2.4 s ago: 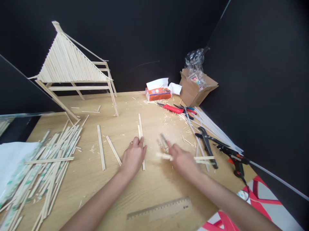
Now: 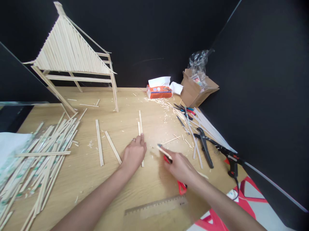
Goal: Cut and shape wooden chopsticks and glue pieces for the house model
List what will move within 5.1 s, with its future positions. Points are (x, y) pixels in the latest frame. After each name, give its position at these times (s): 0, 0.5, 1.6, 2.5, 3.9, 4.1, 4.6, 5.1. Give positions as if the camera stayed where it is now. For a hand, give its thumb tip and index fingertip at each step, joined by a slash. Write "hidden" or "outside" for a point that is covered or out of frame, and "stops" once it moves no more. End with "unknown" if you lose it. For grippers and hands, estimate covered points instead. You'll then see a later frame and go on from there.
red utility knife: (174, 170) (179, 166) (171, 173) hidden (186, 119) stops
bunch of long chopsticks: (181, 163) (185, 160) (179, 163) (187, 127) (164, 132) (165, 134) (171, 136) (181, 139)
cut chopstick piece: (141, 124) (141, 124) (141, 124) (141, 124) (151, 133) (153, 133) (161, 132) (168, 136)
cut chopstick piece: (141, 144) (141, 144) (141, 144) (141, 144) (145, 143) (146, 143) (147, 137) (148, 136)
left hand: (143, 143)/(143, 135) (143, 143)/(142, 134) (143, 143)/(143, 134) (141, 144)/(144, 135) (148, 155)/(148, 145) (147, 160)/(149, 148) (150, 150)/(148, 138) (154, 148)/(150, 136)
right hand: (169, 159)/(163, 145) (173, 155)/(172, 143) (164, 156)/(163, 142) (177, 120)/(175, 121) (153, 127)/(151, 129) (153, 129)/(152, 128) (161, 130)/(161, 129) (171, 133)/(170, 134)

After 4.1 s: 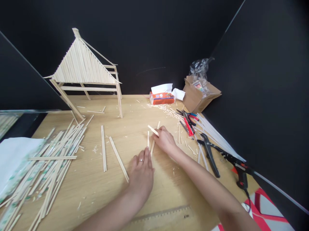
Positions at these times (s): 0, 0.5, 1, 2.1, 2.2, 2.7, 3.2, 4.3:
bunch of long chopsticks: (167, 140) (173, 143) (183, 146) (183, 146) (182, 146) (184, 145) (189, 144) (188, 145)
cut chopstick piece: (155, 139) (163, 138) (170, 142) (170, 135) (170, 135) (173, 134) (180, 133) (177, 134)
cut chopstick piece: (148, 149) (149, 143) (150, 142) (155, 139) (155, 139) (155, 139) (156, 140) (160, 138)
left hand: (149, 167)/(151, 154) (151, 157)/(150, 144) (156, 154)/(152, 142) (157, 152)/(155, 142) (157, 154)/(155, 143) (148, 156)/(153, 145) (155, 150)/(159, 144) (165, 153)/(164, 143)
right hand: (155, 135)/(154, 134) (163, 136)/(163, 135) (173, 139)/(172, 140) (171, 137)/(170, 136) (171, 138)/(169, 135) (175, 137)/(173, 136) (181, 136)/(181, 137) (179, 137)/(179, 138)

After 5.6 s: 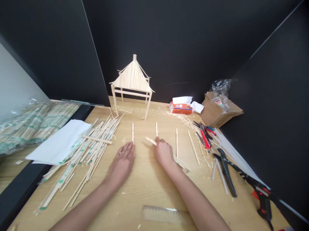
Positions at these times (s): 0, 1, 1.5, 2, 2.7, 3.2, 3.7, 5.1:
bunch of long chopsticks: (167, 153) (154, 165) (157, 166) (161, 166) (148, 169) (148, 170) (134, 156) (169, 171)
cut chopstick piece: (157, 135) (157, 141) stops
short chopstick pair: hidden hidden hidden (155, 166) (143, 168) (142, 168) (128, 156) (151, 176)
clear and green chopstick wrapper: hidden hidden hidden (164, 170) (159, 180) (184, 188) outside outside
left hand: (134, 156)/(135, 146) (150, 167)/(150, 157) (161, 166)/(161, 160) (155, 153)/(153, 145) (143, 158)/(141, 153) (138, 156)/(136, 153) (121, 149)/(122, 147) (147, 165)/(147, 161)
right hand: (160, 144)/(157, 142) (145, 168)/(140, 168) (147, 182)/(143, 164) (176, 177)/(166, 184) (170, 188)/(164, 189) (200, 194)/(203, 207) outside (184, 169)/(172, 169)

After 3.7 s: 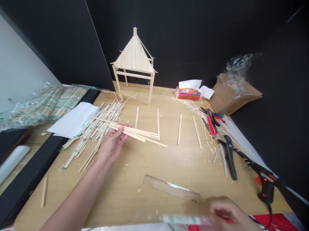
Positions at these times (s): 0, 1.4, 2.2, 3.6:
bunch of long chopsticks: (136, 134) (166, 149) hidden (160, 148)
short chopstick pair: (129, 134) (150, 151) (101, 120) hidden
clear and green chopstick wrapper: (182, 219) (144, 205) stops
left hand: (123, 128)/(124, 125) (146, 142)/(147, 139) (102, 120)/(101, 116) (160, 158)/(161, 163)
right hand: (202, 210)/(204, 212) (181, 147)/(170, 147) unknown

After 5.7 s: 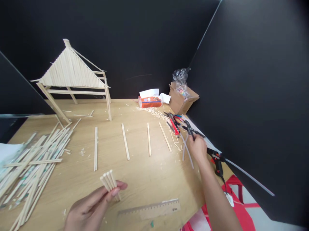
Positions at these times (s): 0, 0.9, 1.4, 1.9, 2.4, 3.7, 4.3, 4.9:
bunch of long chopsticks: (112, 185) (108, 193) (85, 179) (86, 178) (88, 182) outside (35, 219) (68, 195)
black cutting pliers: (192, 135) (147, 154) (128, 163) (124, 168) (121, 172) (23, 173) (74, 151) (91, 147)
left hand: (118, 193)/(121, 188) (112, 188)/(119, 191) (93, 174)/(96, 170) (97, 177)/(97, 178) (99, 181)/(101, 183) (9, 190)/(12, 195) (57, 195)/(69, 198) (78, 190)/(79, 194)
right hand: (191, 136)/(192, 137) (151, 173)/(140, 155) (137, 178)/(128, 161) (134, 184)/(126, 170) (130, 189)/(126, 182) (59, 173)/(69, 174) (81, 161)/(87, 156) (97, 162)/(100, 154)

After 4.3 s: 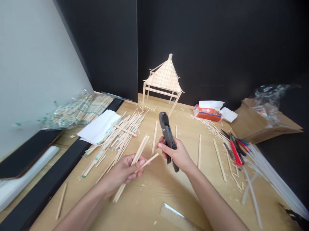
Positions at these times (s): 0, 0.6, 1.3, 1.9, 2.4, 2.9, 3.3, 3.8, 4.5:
bunch of long chopsticks: (133, 167) (147, 164) (140, 160) (140, 160) (139, 160) (122, 143) (117, 143) (117, 149) (133, 168)
black cutting pliers: (168, 136) (177, 139) (165, 156) (165, 156) (165, 155) (143, 136) (137, 132) (139, 131) (154, 129)
left hand: (146, 160)/(146, 166) (154, 165)/(149, 166) (148, 159)/(144, 159) (148, 159)/(144, 158) (147, 159)/(143, 159) (133, 145)/(128, 144) (127, 140)/(124, 142) (129, 141)/(126, 142) (148, 161)/(145, 163)
right hand: (159, 144)/(159, 142) (169, 151)/(169, 145) (174, 168)/(168, 159) (171, 167)/(166, 163) (172, 168)/(167, 164) (149, 143)/(149, 143) (144, 139)/(146, 140) (144, 138)/(149, 137) (149, 145)/(150, 140)

